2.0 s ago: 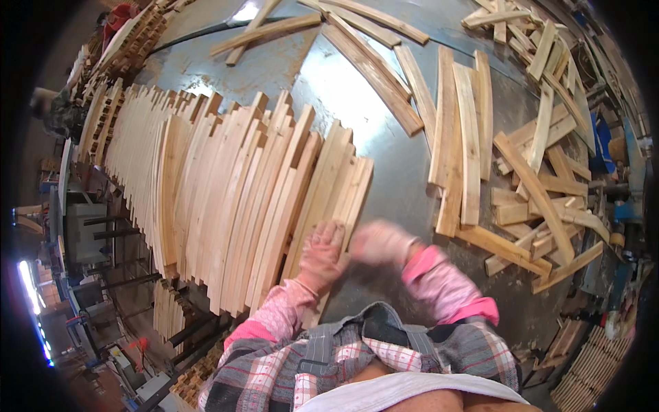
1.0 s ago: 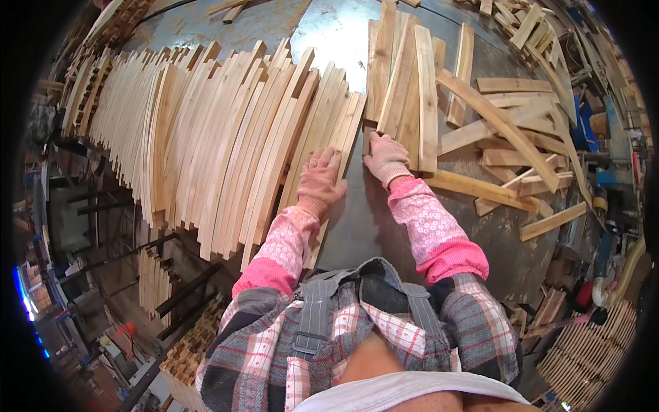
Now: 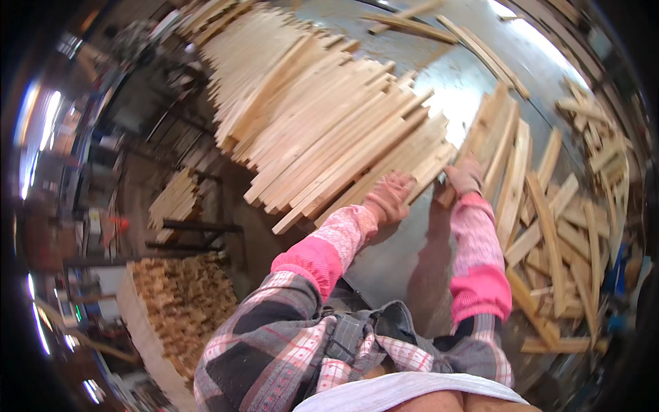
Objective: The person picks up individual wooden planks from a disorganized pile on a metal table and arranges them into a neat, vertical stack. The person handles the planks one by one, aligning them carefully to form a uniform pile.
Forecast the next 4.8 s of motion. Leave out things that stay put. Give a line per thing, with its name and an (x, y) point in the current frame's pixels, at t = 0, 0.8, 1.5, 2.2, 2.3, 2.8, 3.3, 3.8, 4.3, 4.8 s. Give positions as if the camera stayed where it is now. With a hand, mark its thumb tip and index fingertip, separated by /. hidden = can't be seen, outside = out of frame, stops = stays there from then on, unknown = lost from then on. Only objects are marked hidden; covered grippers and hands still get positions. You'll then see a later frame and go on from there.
curved wooden plank with knots: (476, 139) (396, 152) (278, 77) (283, 90) stops
tan wooden plank: (492, 149) (492, 149) (460, 158) (492, 131) (494, 133) (423, 203) (423, 203) (423, 203) hidden hidden
narrow pale wooden plank: (500, 154) (500, 154) (500, 154) (501, 141) (503, 144) (427, 211) (427, 211) (427, 211) hidden hidden
pale wooden plank: (515, 183) (515, 183) (515, 183) (515, 183) (515, 183) (515, 183) (460, 194) (438, 210) (438, 210) hidden
yellow-brown wooden plank: (494, 191) (494, 191) (494, 191) (494, 191) (494, 191) (494, 191) (494, 191) (472, 214) (432, 222) (432, 222)
light tan wooden plank: (530, 156) (530, 156) (530, 156) (530, 156) (530, 156) (530, 156) (530, 156) (530, 156) (510, 192) (426, 227)
left hand: (405, 209)/(409, 181) (337, 92)/(360, 65) (253, 106)/(246, 97) (421, 210)/(438, 189) (416, 219)/(432, 198) (425, 220)/(437, 189) (432, 217)/(439, 186) (436, 221)/(443, 186) (441, 223)/(446, 188) (441, 222)/(442, 184)
right hand: (449, 167)/(464, 159) (466, 244)/(450, 208) (424, 216)/(445, 209) (467, 186)/(492, 183) (470, 194)/(492, 191) (410, 253)/(430, 246) (414, 258)/(431, 246) (430, 269)/(454, 263) (474, 238)/(497, 235) (488, 234)/(495, 226)

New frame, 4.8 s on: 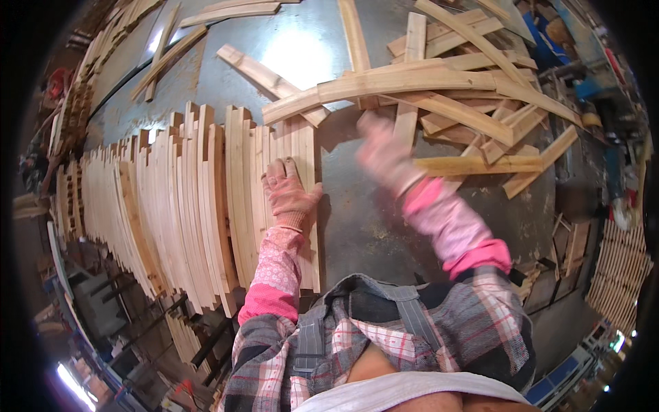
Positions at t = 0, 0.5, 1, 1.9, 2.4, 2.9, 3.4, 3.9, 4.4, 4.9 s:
long arched pale plank: (355, 84) (300, 118) (295, 179) (140, 235) (137, 215) (144, 247) stops
arched orange-tan plank: (453, 109) (453, 109) (453, 109) (453, 109) (453, 109) (453, 109) (453, 109) (453, 109) (453, 109) (355, 180)
long curved wooden plank: (422, 80) (422, 80) (422, 80) (321, 44) (337, 82) (378, 141) (345, 199) (324, 204) stops
light wooden plank: hidden hidden hidden hidden hidden hidden hidden (350, 136) (389, 122) (377, 164)
left hand: (318, 186)/(287, 159) (316, 184)/(284, 158) (323, 182)/(299, 170) (149, 258)/(139, 258) (152, 257)/(137, 254) (157, 242)/(143, 232) (341, 205)/(317, 169) (331, 206)/(313, 173) stops
right hand: (367, 154)/(368, 138) (397, 109)/(397, 94) (369, 202)/(366, 198) (352, 93)/(360, 71) (300, 93)/(317, 61) (349, 185)/(352, 173) (339, 245)/(350, 228) (364, 175)/(371, 163) (417, 178)/(424, 148) (386, 226)/(403, 202)

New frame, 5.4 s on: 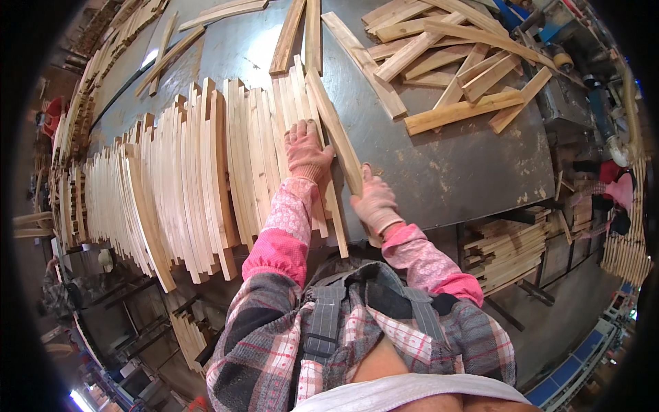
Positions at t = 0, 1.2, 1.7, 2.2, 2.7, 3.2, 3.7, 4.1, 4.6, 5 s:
light wooden plank: (338, 136) (326, 174) (326, 174) hidden hidden hidden hidden hidden hidden hidden
flat pale wooden plank: (364, 64) (351, 68) (343, 158) (343, 158) (343, 158) (343, 158) hidden hidden hidden hidden
brown grained wooden plank: hidden (423, 55) (423, 55) (437, 49) (439, 172) (420, 161) (359, 154) (337, 166) (331, 135) (362, 141)
pinkish pale wooden plank: hidden (411, 45) (411, 45) (412, 58) (402, 154) (390, 165) (357, 173) (364, 152) (355, 165) (346, 147)
left hand: (330, 146)/(311, 121) (329, 147)/(320, 127) (341, 151)/(313, 124) (343, 147)/(318, 124) (339, 143)/(317, 121) (254, 208)/(242, 201) (264, 230)/(234, 223) (265, 223)/(233, 217) (339, 213)/(319, 183) (382, 203)/(368, 176)
right hand: (356, 198)/(372, 165) (338, 121)/(354, 104) (372, 100)/(384, 105) (404, 60)/(398, 63) (421, 254)/(416, 246) (428, 257)/(422, 247) (368, 234)/(378, 210) (364, 212)/(377, 190) (363, 204)/(366, 188) (363, 161)/(374, 136)

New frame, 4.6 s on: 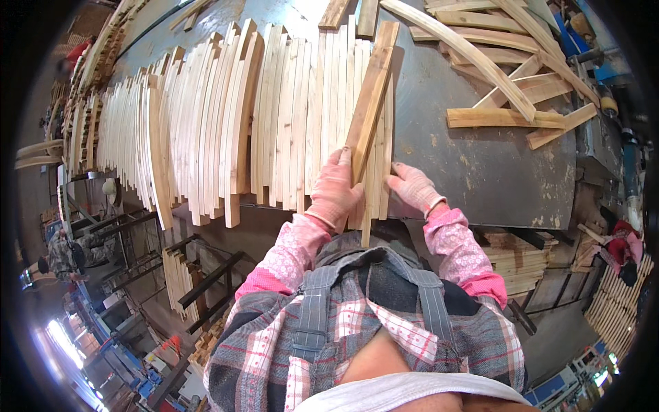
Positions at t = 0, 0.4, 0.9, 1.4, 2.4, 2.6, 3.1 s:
brown grained wooden plank: (370, 103) (400, 117) (392, 124) (392, 124) (432, 141) (432, 141) (425, 148)
pinkish pale wooden plank: (387, 139) (383, 119) (383, 119) (383, 119) (421, 145) (422, 145) (413, 154)
arched whitish plank: (465, 49) (465, 49) (464, 38) (393, 117) (432, 138) (432, 140) (406, 151)
reddish-brown wooden plank: hidden hidden hidden (248, 105) (258, 86) (269, 105) (256, 103)
row of aligned pale planks: (317, 118) (317, 118) (317, 118) (317, 118) (362, 147) (361, 144) (360, 154)
left hand: (360, 183)/(347, 148) (406, 184)/(398, 153) (403, 144)/(398, 118) (299, 155)/(276, 140) (254, 143)/(239, 124) (274, 160)/(258, 144) (285, 159)/(277, 145)
right hand: (385, 180)/(391, 165) (396, 137)/(413, 116) (460, 76)/(469, 62) (407, 159)/(410, 149) (447, 139)/(445, 137) (446, 137)/(444, 135) (445, 132)/(442, 118)

